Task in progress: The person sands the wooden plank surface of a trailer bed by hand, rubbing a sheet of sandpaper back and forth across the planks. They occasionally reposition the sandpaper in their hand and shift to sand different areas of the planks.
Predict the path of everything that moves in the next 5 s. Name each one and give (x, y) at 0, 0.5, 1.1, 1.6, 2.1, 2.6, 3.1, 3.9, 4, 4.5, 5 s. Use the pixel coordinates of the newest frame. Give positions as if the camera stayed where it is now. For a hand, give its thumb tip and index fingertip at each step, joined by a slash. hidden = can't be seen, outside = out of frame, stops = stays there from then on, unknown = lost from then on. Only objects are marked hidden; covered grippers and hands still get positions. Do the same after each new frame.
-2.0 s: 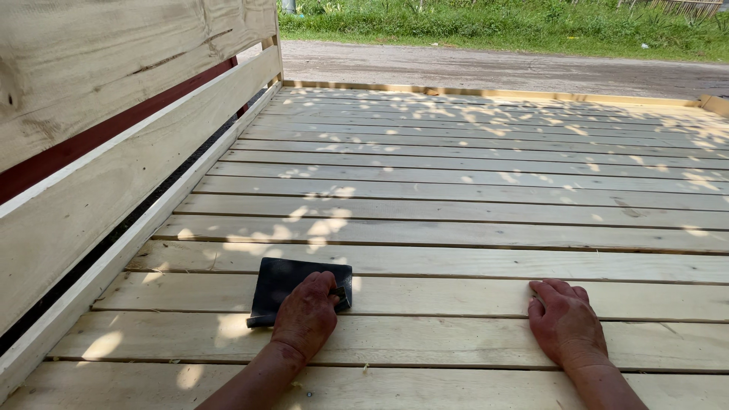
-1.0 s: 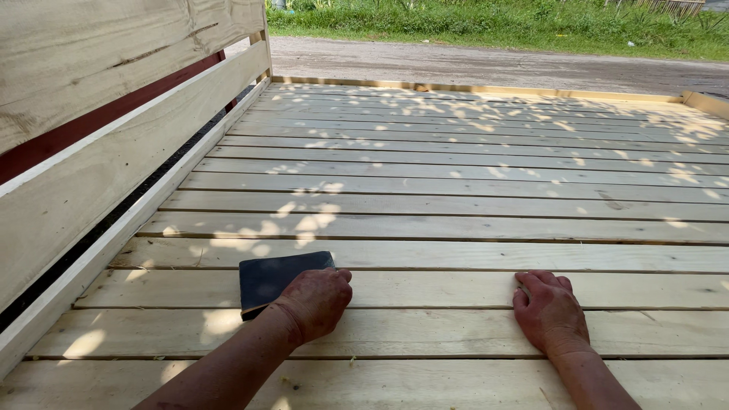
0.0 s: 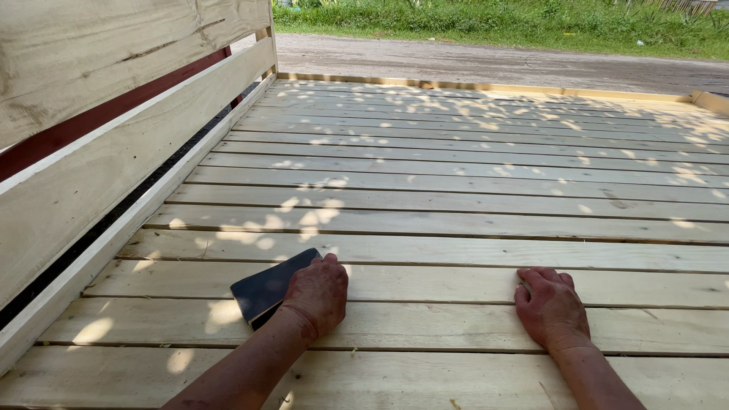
dark folded sandpaper sheet: (277, 286) (268, 281) (262, 288) (257, 284) (262, 279) (262, 282) (267, 284) (265, 288) (265, 287) (253, 291) (254, 288)
left hand: (332, 297)/(332, 286) (325, 287)/(318, 288) (313, 282)/(312, 276) (315, 292)/(322, 288) (327, 287)/(330, 285) (326, 268)/(325, 270) (324, 262)/(322, 263) (322, 261)/(320, 262) (322, 260)/(320, 261) (305, 249)/(307, 251) (301, 246)/(301, 248)
right hand: (522, 287)/(522, 274) (519, 286)/(521, 273) (520, 286)/(521, 272) (521, 285)/(522, 272) (523, 284)/(524, 270) (373, 295)/(373, 284) (343, 300)/(337, 294) (329, 276)/(327, 275) (329, 273)/(327, 272) (316, 265)/(318, 266) (316, 252)/(318, 253)

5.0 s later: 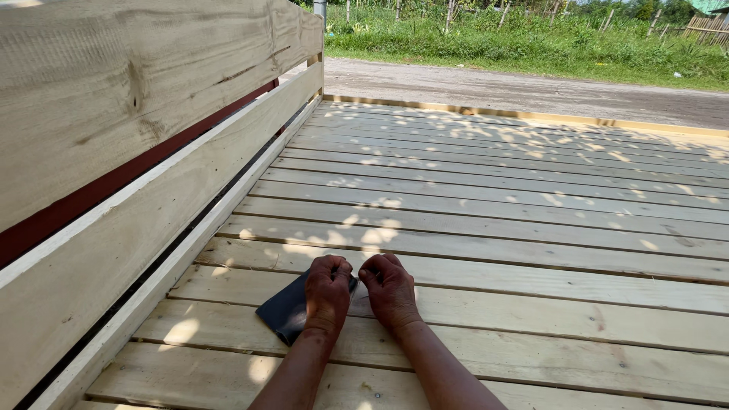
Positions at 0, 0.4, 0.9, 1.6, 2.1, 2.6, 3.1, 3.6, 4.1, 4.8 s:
dark folded sandpaper sheet: (301, 303) (242, 307) (247, 308) (254, 308) (250, 305) (279, 297) (300, 285) (446, 302) (473, 289) (451, 302)
thin wood splinter: hidden hidden (375, 302) (406, 283) (382, 324) (369, 323) hidden hidden hidden hidden
left hand: (348, 264)/(347, 266) (305, 299)/(291, 263) (307, 296)/(298, 280) (313, 297)/(307, 285) (309, 297)/(303, 284) (310, 301)/(315, 289) (304, 312)/(329, 298) (463, 311)/(471, 303) (430, 286)/(431, 265) (357, 314)/(347, 288)
right hand: (362, 271)/(364, 272) (349, 299)/(353, 293) (360, 305)/(362, 305) (383, 289)/(383, 283) (381, 307)/(386, 298) (500, 301)/(501, 300) (499, 302)/(499, 304) (494, 295)/(493, 293) (482, 283)/(472, 275) (444, 321)/(438, 306)

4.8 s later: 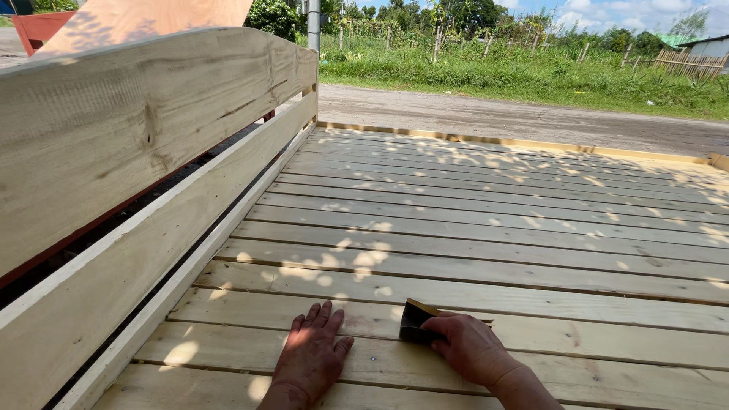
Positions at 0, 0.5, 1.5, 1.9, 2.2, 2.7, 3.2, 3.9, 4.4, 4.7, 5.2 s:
dark folded sandpaper sheet: (439, 325) (404, 319) (368, 314) (415, 317) (407, 314) (373, 319) (587, 338) (616, 340) (388, 334) (405, 335) (356, 319)
left hand: (347, 338)/(338, 312) (310, 307)/(317, 306) (314, 306)/(324, 307) (317, 307)/(325, 309) (316, 306)/(324, 307) (314, 307)/(320, 309) (303, 307)/(311, 310) (328, 327)/(309, 300) (368, 334)/(364, 293) (393, 339)/(400, 336) (367, 352)/(346, 332)
right hand: (432, 343)/(427, 329) (390, 341)/(384, 336) (349, 332)/(340, 332) (396, 339)/(388, 332) (391, 336)/(382, 330) (339, 337)/(336, 338) (545, 341)/(562, 317) (573, 338)/(580, 316) (405, 321)/(384, 327) (443, 304)/(413, 310) (449, 331)/(454, 308)

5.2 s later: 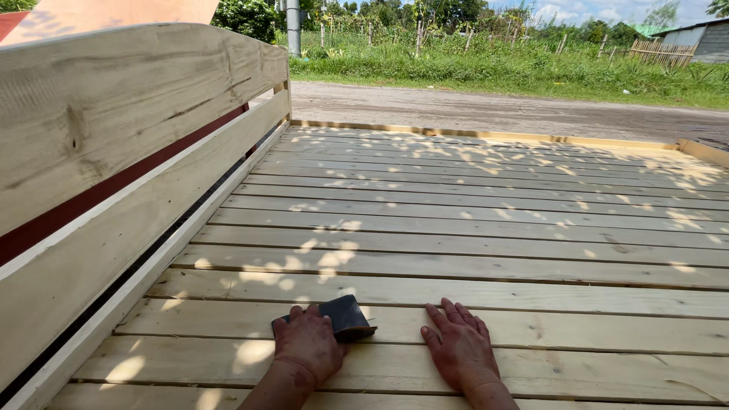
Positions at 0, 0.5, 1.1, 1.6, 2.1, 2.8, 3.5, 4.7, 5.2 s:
dark folded sandpaper sheet: (329, 321) (201, 316) (201, 326) (297, 349) (389, 345) (342, 314) (267, 337) (193, 304) (196, 311)
left hand: (340, 355)/(319, 335) (237, 327)/(237, 299) (245, 329)/(243, 304) (322, 377)/(329, 347) (413, 375)/(416, 346) (370, 324)/(372, 306) (303, 352)/(300, 325) (235, 301)/(225, 282) (230, 298)/(214, 285)
right hand: (424, 329)/(429, 305) (432, 328)/(435, 304) (429, 316)/(439, 293) (433, 314)/(438, 292) (450, 324)/(442, 294) (454, 311)/(444, 299) (445, 317)/(445, 298) (346, 307)/(363, 281) (350, 307)/(366, 281)

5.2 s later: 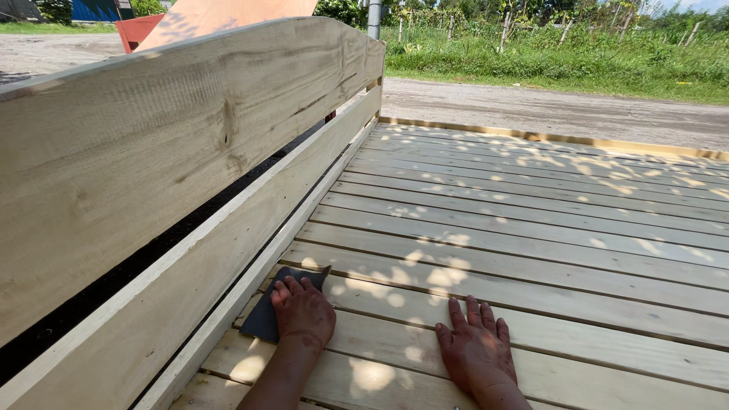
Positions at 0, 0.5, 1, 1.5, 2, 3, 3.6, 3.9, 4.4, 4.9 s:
dark folded sandpaper sheet: (284, 302) (282, 312) (286, 330) (300, 334) (305, 347) (298, 332) (291, 353) (283, 299) (313, 301) (312, 302)
left hand: (315, 294)/(301, 278) (319, 306)/(311, 285) (329, 329)/(321, 305) (338, 343)/(341, 317) (343, 361)/(350, 336) (336, 341)/(340, 314) (334, 362)/(337, 331) (322, 299)/(317, 278) (350, 300)/(348, 281) (350, 302)/(348, 284)

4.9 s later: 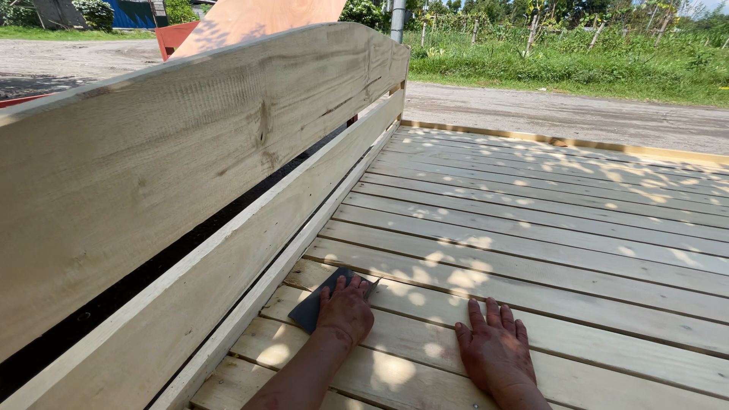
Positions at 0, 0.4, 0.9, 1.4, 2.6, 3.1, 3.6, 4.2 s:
dark folded sandpaper sheet: (331, 300) (323, 326) (320, 328) (316, 337) (357, 318) (392, 330) (406, 330) (424, 317)
left hand: (368, 301)/(367, 283) (359, 334)/(360, 312) (355, 338)/(356, 314) (352, 349)/(355, 323) (394, 324)/(395, 301) (430, 343)/(429, 318) (441, 338)/(439, 316) (455, 326)/(453, 303)
right hand: (461, 323)/(475, 300) (459, 324)/(475, 301) (459, 325)/(475, 300) (459, 324)/(475, 301) (474, 321)/(478, 302) (475, 322)/(476, 301) (473, 322)/(475, 300) (480, 320)/(482, 297)

